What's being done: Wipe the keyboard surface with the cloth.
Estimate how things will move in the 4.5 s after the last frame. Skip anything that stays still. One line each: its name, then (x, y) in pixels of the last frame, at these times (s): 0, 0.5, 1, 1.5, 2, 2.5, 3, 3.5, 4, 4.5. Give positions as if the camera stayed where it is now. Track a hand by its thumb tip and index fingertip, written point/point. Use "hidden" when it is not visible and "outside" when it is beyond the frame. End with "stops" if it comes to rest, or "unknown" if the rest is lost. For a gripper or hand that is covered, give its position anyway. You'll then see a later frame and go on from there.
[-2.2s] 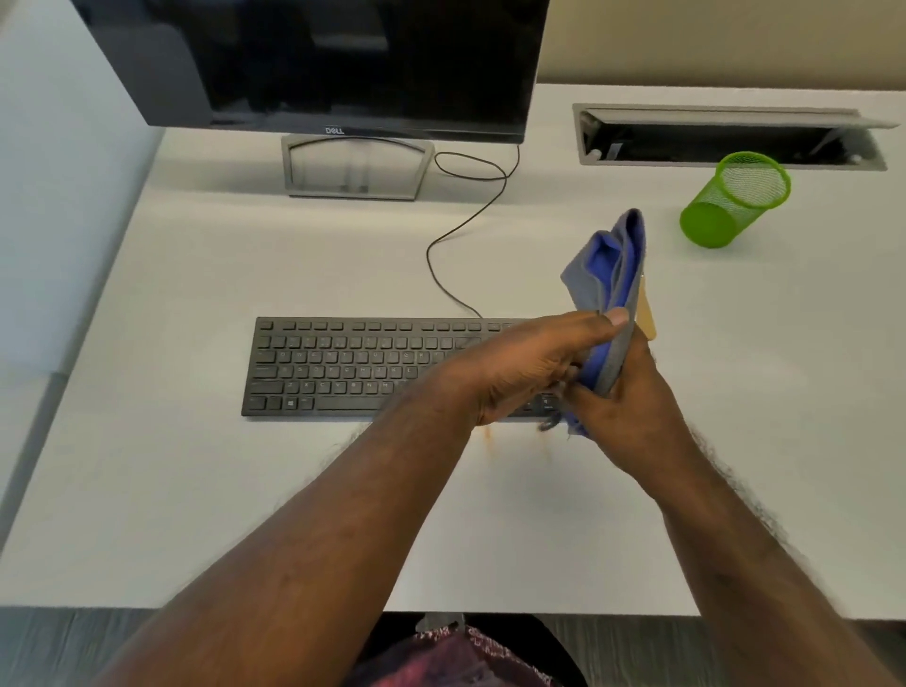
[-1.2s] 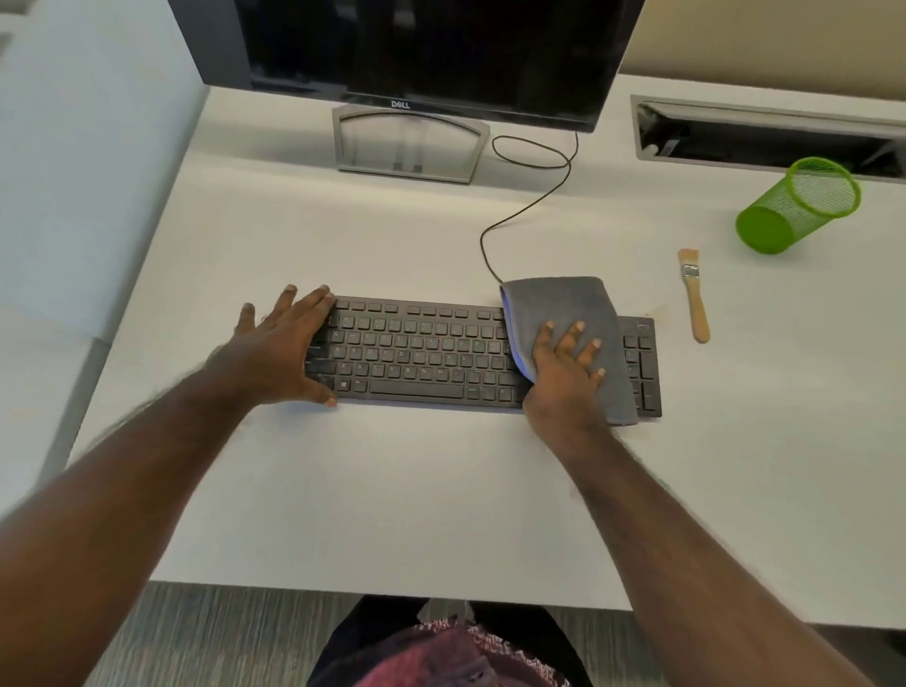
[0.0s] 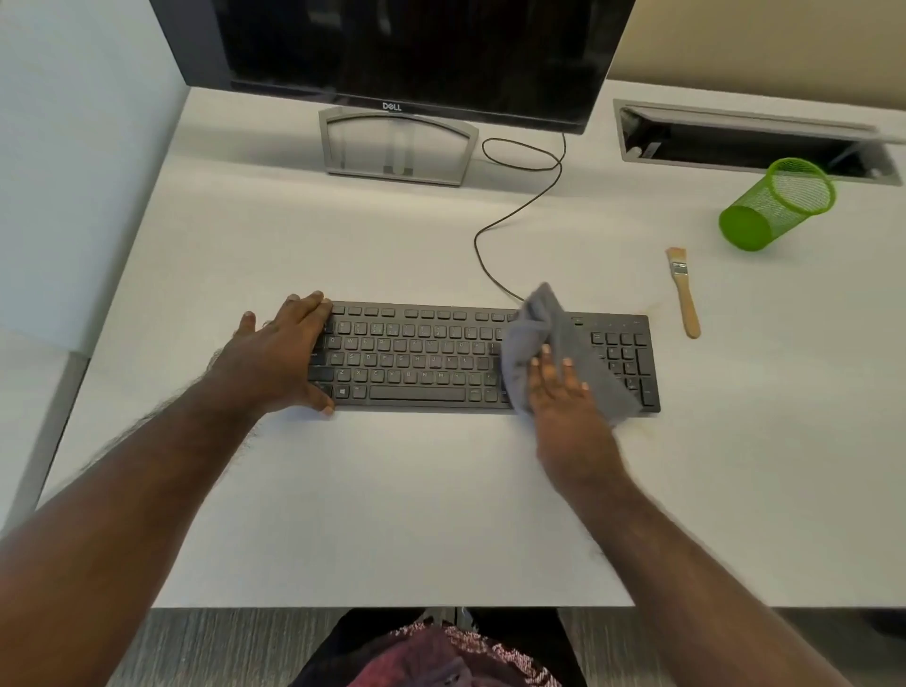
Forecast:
grey and blue cloth: (561, 356) (620, 347) (392, 318) (389, 345) (596, 354) (644, 338) (551, 319) (552, 349) (361, 354) (455, 344)
left hand: (336, 411)/(324, 294) (338, 414)/(326, 292) (342, 417)/(314, 270) (340, 413)/(309, 268) (338, 411)/(313, 267) (336, 413)/(322, 274) (336, 413)/(325, 276) (338, 417)/(325, 273) (356, 392)/(304, 274) (378, 404)/(348, 278)
right hand: (544, 419)/(535, 356) (584, 393)/(602, 328) (373, 374)/(374, 305) (381, 412)/(357, 350) (588, 422)/(573, 361) (612, 377)/(630, 319) (559, 369)/(541, 303) (541, 410)/(537, 333) (334, 409)/(321, 348) (496, 382)/(460, 337)

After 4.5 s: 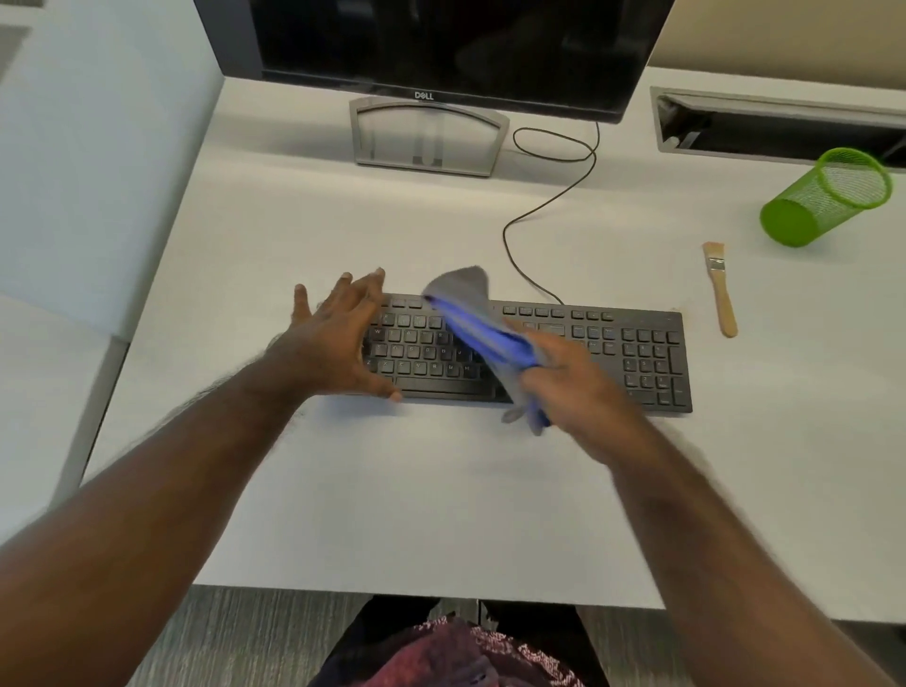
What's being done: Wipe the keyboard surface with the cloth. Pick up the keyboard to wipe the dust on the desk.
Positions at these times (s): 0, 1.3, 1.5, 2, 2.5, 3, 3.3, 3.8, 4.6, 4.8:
grey and blue cloth: (484, 337) (704, 415) (664, 413) (483, 447) (243, 582) (494, 467) (758, 340) (645, 319) (205, 476) (304, 444)
black keyboard: (510, 351) (497, 273) (500, 273) (485, 299) (472, 273) (444, 237) (449, 236) (442, 235) (429, 224) (420, 222)
left hand: (405, 395)/(377, 269) (444, 347)/(447, 203) (444, 356)/(440, 203) (436, 381)/(428, 229) (424, 364)/(397, 201) (396, 327)/(370, 154) (405, 323)/(384, 155) (397, 322)/(374, 157) (373, 315)/(344, 138) (374, 326)/(339, 139)
right hand: (526, 376)/(490, 330) (656, 429)/(680, 388) (620, 437)/(639, 388) (448, 495)/(450, 430) (216, 665)/(189, 595) (515, 453)/(501, 445) (770, 348)/(757, 335) (601, 329)/(628, 298) (206, 539)/(173, 487) unknown

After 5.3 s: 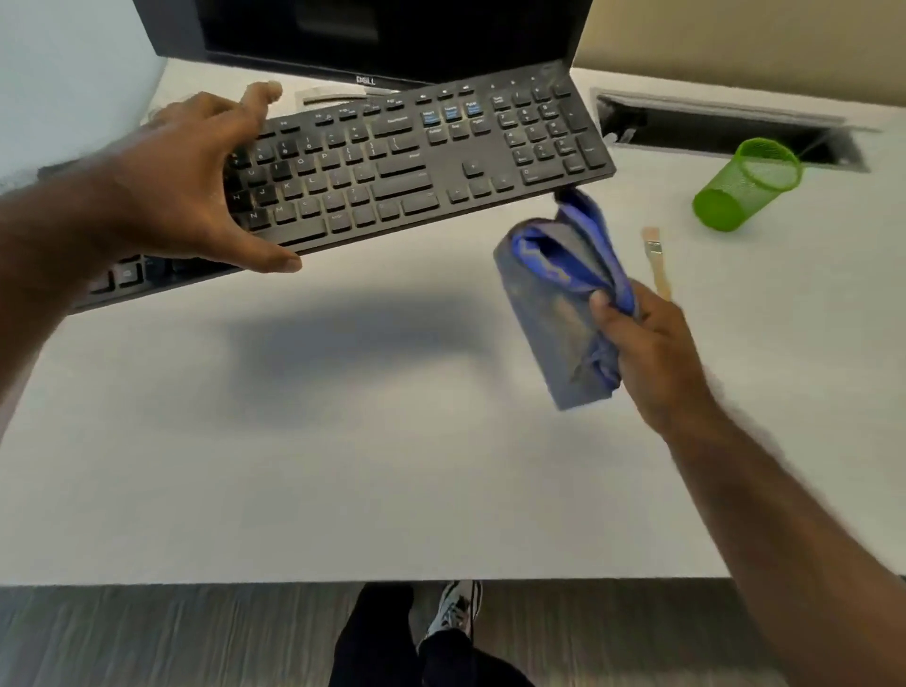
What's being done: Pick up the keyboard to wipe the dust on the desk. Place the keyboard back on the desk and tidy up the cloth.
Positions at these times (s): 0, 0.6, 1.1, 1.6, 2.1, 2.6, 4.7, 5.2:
grey and blue cloth: (563, 300) (603, 300) (713, 477) outside (624, 412) (278, 467) outside hidden
black keyboard: (334, 184) (355, 211) (395, 227) (435, 249) (440, 239) (402, 227) (383, 206) hidden
left hand: (295, 269)/(272, 100) (330, 296)/(318, 122) (364, 312)/(350, 152) (402, 331)/(390, 163) (389, 327)/(373, 163) (345, 315)/(323, 145) (334, 297)/(321, 118) unknown
right hand: (589, 292)/(581, 299) (582, 333)/(603, 296) (715, 547)/(714, 477) outside (575, 447)/(597, 397) (281, 554)/(247, 490) (344, 617)/(330, 625) unknown

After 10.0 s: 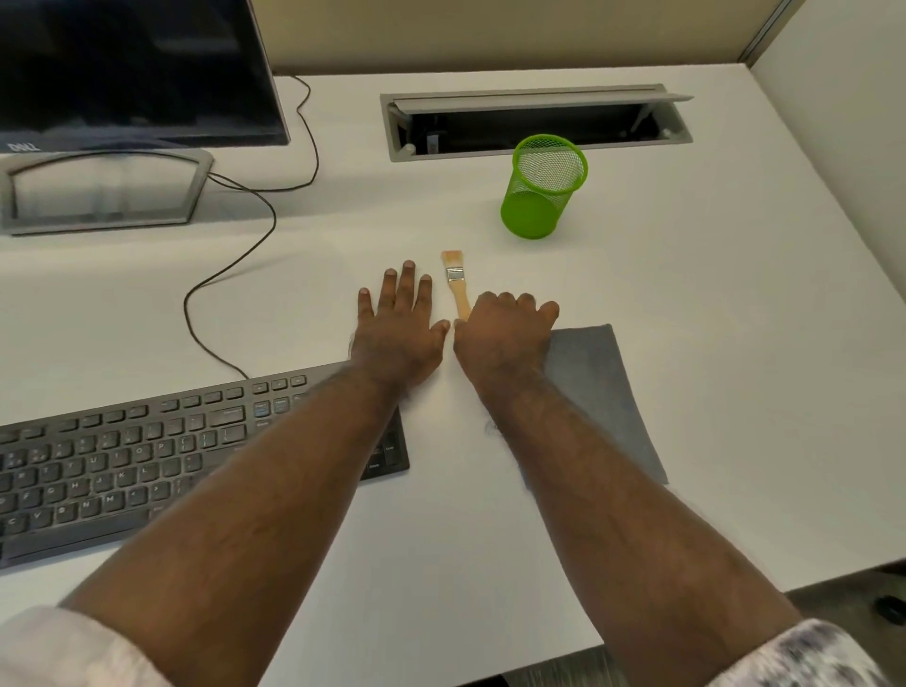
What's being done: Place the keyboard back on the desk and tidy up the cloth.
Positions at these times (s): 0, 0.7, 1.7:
small wooden brush: (460, 295) (513, 228) (540, 192)
left hand: (442, 317)/(421, 271) (440, 318)/(421, 271) (433, 307)/(412, 256)
right hand: (468, 316)/(488, 315) (547, 237)/(536, 229) (571, 136)/(568, 129)

